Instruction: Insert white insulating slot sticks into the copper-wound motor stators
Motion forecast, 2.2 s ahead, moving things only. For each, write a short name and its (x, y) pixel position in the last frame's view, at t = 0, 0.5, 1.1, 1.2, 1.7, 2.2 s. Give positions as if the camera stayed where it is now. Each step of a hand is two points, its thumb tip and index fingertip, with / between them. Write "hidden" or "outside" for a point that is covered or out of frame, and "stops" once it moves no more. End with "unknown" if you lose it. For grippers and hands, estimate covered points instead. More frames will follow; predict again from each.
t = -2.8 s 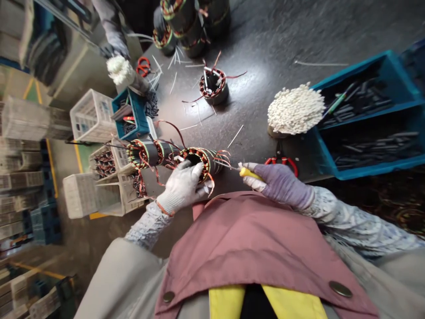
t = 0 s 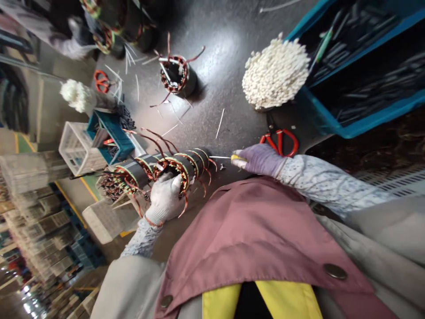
yellow-handled awl: (236, 158) (225, 157) (230, 154) (227, 153) (226, 149) (226, 149)
right hand: (233, 162)/(236, 156) (221, 161)/(226, 157) (229, 157)/(234, 152) (225, 158)/(230, 154) (222, 152)/(226, 147) (226, 153)/(228, 148)

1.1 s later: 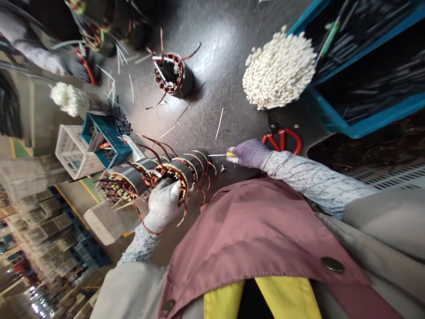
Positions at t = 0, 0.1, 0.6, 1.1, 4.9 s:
yellow-handled awl: (230, 155) (227, 155) (226, 150) (226, 150) (236, 140)
left hand: (180, 195)/(183, 185) (181, 195)/(182, 185) (178, 195)/(185, 184) (179, 196)/(186, 184) (193, 191)/(185, 187)
right hand: (229, 158)/(234, 153) (225, 159)/(230, 155) (222, 153)/(226, 148) (226, 155)/(228, 149) (385, 87)/(389, 86)

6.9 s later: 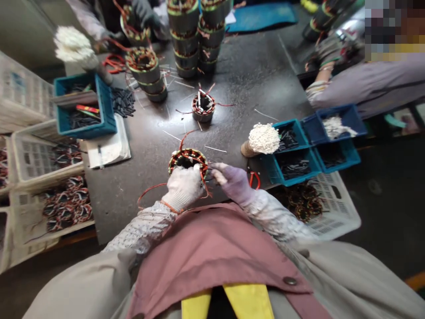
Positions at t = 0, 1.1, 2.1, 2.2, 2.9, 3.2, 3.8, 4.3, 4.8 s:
stack of copper-wound stators: (188, 165) (178, 168) (181, 169) (182, 169) (181, 169) (181, 169) (176, 167) (177, 169) (180, 169)
black insulating sleeve: hidden hidden hidden hidden hidden hidden hidden (279, 167) (207, 167)
left hand: (198, 181)/(194, 175) (194, 181)/(183, 175) (196, 185)/(190, 172) (195, 185)/(190, 173) (196, 185)/(190, 172) (195, 185)/(189, 174) (191, 181)/(180, 184) (193, 183)/(183, 177) (196, 184)/(191, 175)
right hand: (207, 171)/(203, 165) (287, 161)/(288, 166) (211, 168)/(207, 167) (209, 169)/(206, 167) (212, 168)/(209, 170) (208, 170)/(204, 168) (289, 164)/(285, 161) (279, 159)/(274, 161) (208, 163)/(206, 168)

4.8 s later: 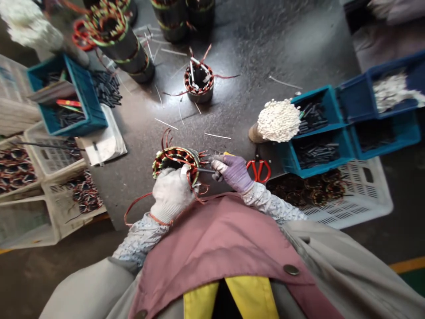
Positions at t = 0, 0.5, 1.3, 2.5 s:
left hand: (194, 182)/(189, 171) (191, 182)/(183, 173) (188, 184)/(178, 177) (194, 186)/(188, 174)
right hand: (207, 159)/(206, 163) (200, 165)/(195, 164) unknown

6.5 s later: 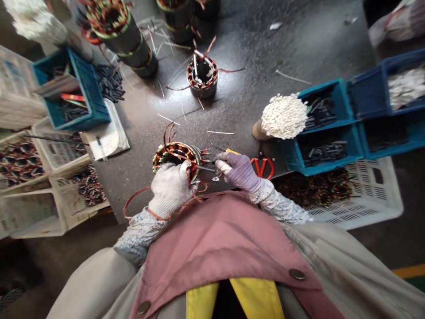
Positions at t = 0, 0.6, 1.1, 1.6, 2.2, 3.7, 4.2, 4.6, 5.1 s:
left hand: (194, 180)/(189, 168) (194, 181)/(189, 169) (191, 176)/(181, 171) (191, 177)/(179, 177) (192, 180)/(187, 172) (192, 179)/(182, 173) (192, 179)/(188, 171) (192, 181)/(187, 171) (184, 179)/(179, 179)
right hand: (218, 163)/(213, 162) (212, 165)/(208, 165) (261, 153)/(257, 154) (333, 147)/(334, 147) (247, 161)/(241, 163) (311, 147)/(321, 153) (208, 154)/(212, 157) (201, 157)/(198, 154) (305, 146)/(302, 144)

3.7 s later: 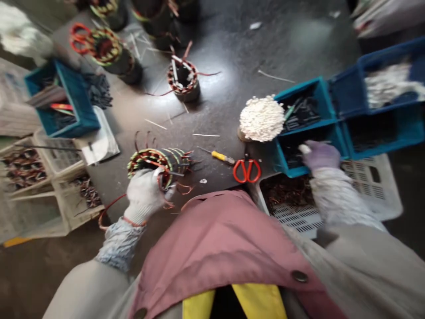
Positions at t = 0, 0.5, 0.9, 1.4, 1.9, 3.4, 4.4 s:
left hand: (171, 183)/(162, 178) (171, 183)/(168, 176) (170, 184)/(166, 175) (163, 183)/(156, 184) (170, 182)/(161, 178) (150, 175)/(158, 156) unknown
right hand: (293, 146)/(302, 152) (188, 157)/(193, 160) (182, 161)/(180, 157) (286, 145)/(284, 144) (238, 141)/(238, 145) (181, 170)/(168, 158) (170, 178)/(159, 160)

